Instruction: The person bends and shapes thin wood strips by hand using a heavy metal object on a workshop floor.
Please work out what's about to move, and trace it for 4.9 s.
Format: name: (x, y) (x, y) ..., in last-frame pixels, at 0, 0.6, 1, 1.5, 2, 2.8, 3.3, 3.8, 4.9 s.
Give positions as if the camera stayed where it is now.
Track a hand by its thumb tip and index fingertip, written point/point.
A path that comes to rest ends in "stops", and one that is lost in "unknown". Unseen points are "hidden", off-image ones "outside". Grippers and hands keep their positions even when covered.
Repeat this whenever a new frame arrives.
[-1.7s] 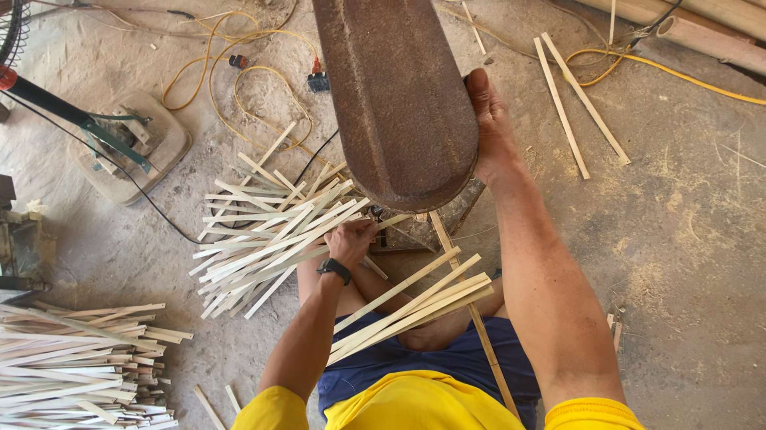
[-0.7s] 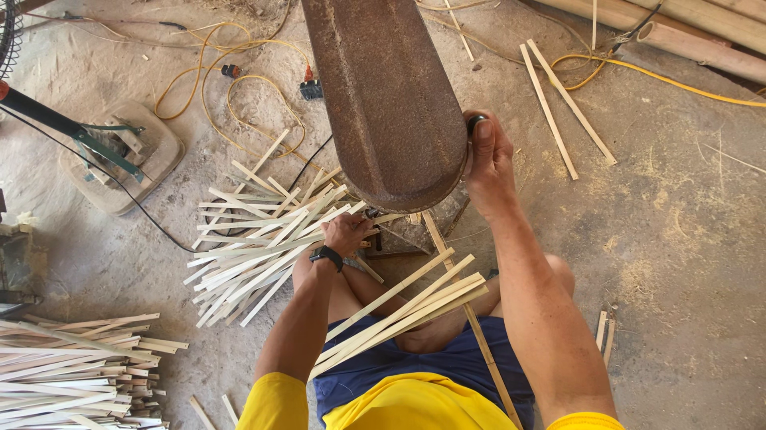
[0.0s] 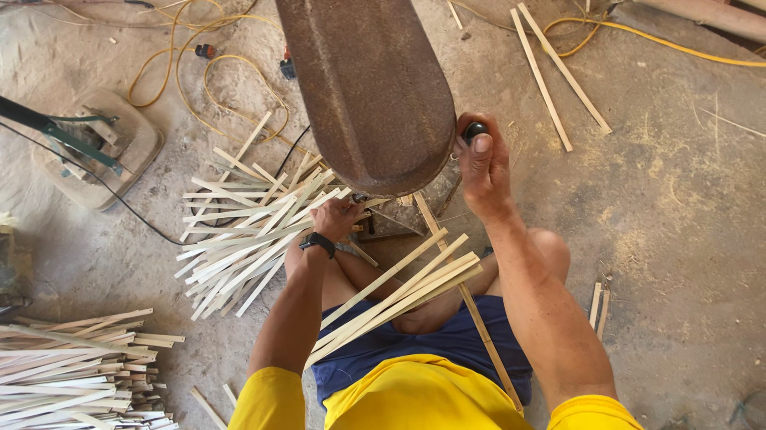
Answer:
drill press lever with black knob: (475, 131) (447, 71) (432, 43) (433, 45) (434, 47) (463, 106) (467, 123) (469, 135) (427, 78)
thin pale bamboo strip: (321, 220) (319, 221) (296, 232) hidden hidden hidden hidden hidden hidden
thin pale bamboo strip: (383, 278) (383, 278) (383, 278) (360, 246) (324, 224) (323, 220) (324, 219) (325, 218) hidden
left hand: (362, 206)/(354, 209) (360, 208)/(354, 210) (344, 213)/(338, 201) (366, 228)/(369, 231) (365, 206)/(354, 214) (366, 207)/(354, 214) (365, 206)/(353, 214) (367, 205)/(353, 212) (425, 288)/(420, 285)
right hand: (482, 140)/(455, 133) (450, 68)/(428, 82) (434, 37)/(409, 64) (436, 42)/(412, 65) (437, 43)/(411, 66) (465, 115)/(439, 121) (475, 135)/(444, 128) (479, 142)/(450, 137) (430, 69)/(397, 92)

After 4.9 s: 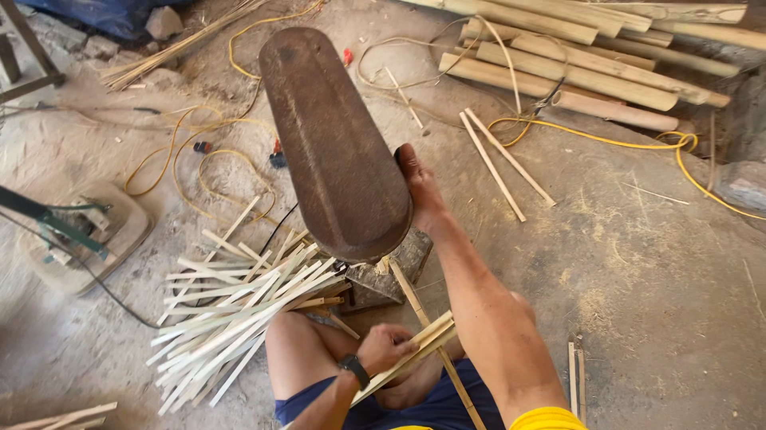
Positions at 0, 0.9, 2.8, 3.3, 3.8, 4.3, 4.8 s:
drill press lever with black knob: (403, 155) (400, 141) (407, 188) (421, 200) (424, 213) (422, 220) (424, 223)
thin pale bamboo strip: (393, 354) (383, 310) (313, 291) (322, 287) stops
left hand: (415, 343)/(411, 341) (394, 306)/(393, 296) (344, 293)/(346, 274) (351, 273)/(345, 275) (354, 274)/(344, 279) stops
right hand: (405, 149)/(379, 166) (400, 132)/(382, 162) (418, 190)/(396, 194) (428, 203)/(401, 201) (435, 221)/(404, 212) (432, 225)/(401, 221) (431, 228)/(400, 222)

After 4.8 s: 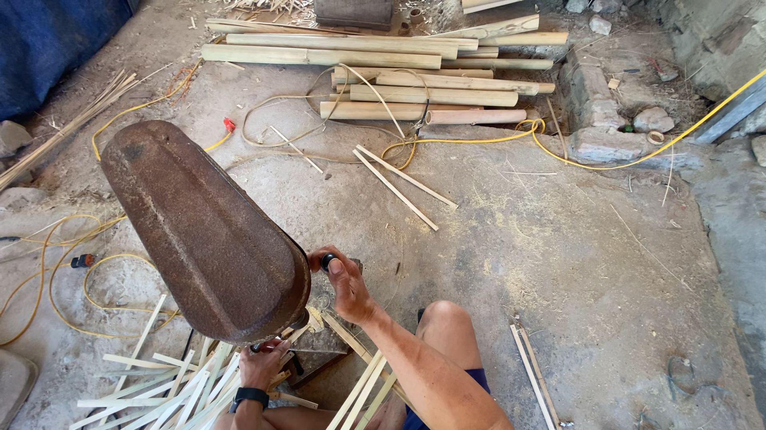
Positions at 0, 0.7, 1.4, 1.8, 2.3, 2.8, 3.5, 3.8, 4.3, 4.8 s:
drill press lever with black knob: (328, 262) (285, 204) (281, 205) (282, 205) (281, 205) (306, 184) (301, 199) (304, 201) (338, 225) (344, 233)
thin pale bamboo strip: hidden hidden (346, 398) (332, 403) (299, 387) (252, 365) (255, 365) stops
left hand: (290, 341)/(284, 353) (290, 337)/(282, 341) (356, 390)/(348, 383) (354, 389)/(355, 381) (312, 379)/(309, 366) (283, 341)/(282, 337) (292, 339)/(280, 341) stops
right hand: (334, 263)/(307, 268) (286, 198)/(278, 230) (280, 199)/(279, 231) (280, 200)/(275, 231) (279, 200)/(276, 231) (305, 179)/(296, 204) (298, 199)/(285, 215) (314, 197)/(292, 220) (353, 216)/(329, 231) (361, 228)/(334, 236)

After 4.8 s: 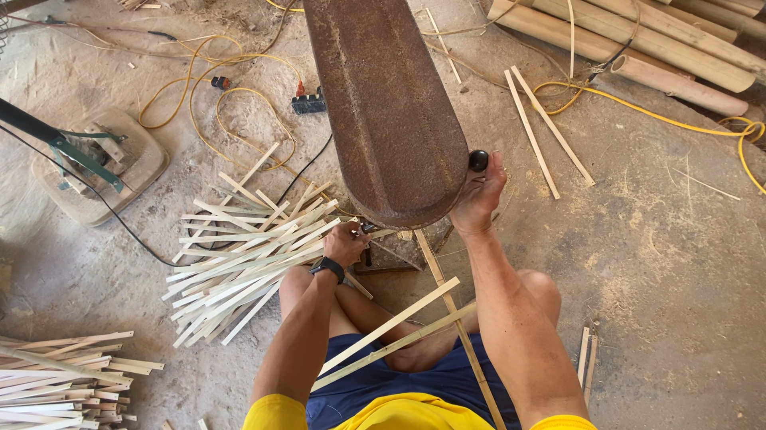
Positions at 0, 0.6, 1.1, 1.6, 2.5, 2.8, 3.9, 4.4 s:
drill press lever with black knob: (478, 160) (479, 174) (489, 184) (469, 151) (433, 90) (430, 91) (449, 112) (463, 135)
thin pale bamboo strip: (388, 327) (388, 327) (388, 327) (388, 327) (413, 298) (381, 272) (326, 252) (323, 250)
left hand: (368, 236)/(358, 227) (368, 235)/(357, 226) (371, 237)/(365, 236) (369, 237)/(363, 237) (408, 286)/(408, 285) (387, 262)/(387, 253) (369, 238)/(349, 242) (370, 237)/(349, 241)
right hand: (499, 161)/(465, 158) (497, 171)/(462, 166) (508, 187)/(469, 179) (452, 85)/(417, 107) (436, 82)/(418, 97) (433, 85)/(416, 101) (445, 106)/(425, 104) (482, 134)/(445, 153)

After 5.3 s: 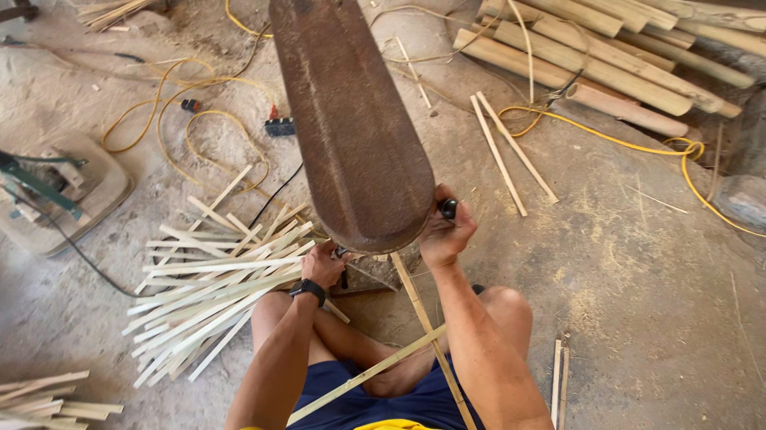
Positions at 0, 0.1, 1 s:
drill press lever with black knob: (448, 209) (447, 209) (409, 121)
left hand: (351, 254)/(338, 255) (350, 254)/(339, 253) (328, 252)/(323, 250)
right hand: (464, 206)/(438, 189) (465, 209)/(440, 190) (401, 115)/(383, 127)

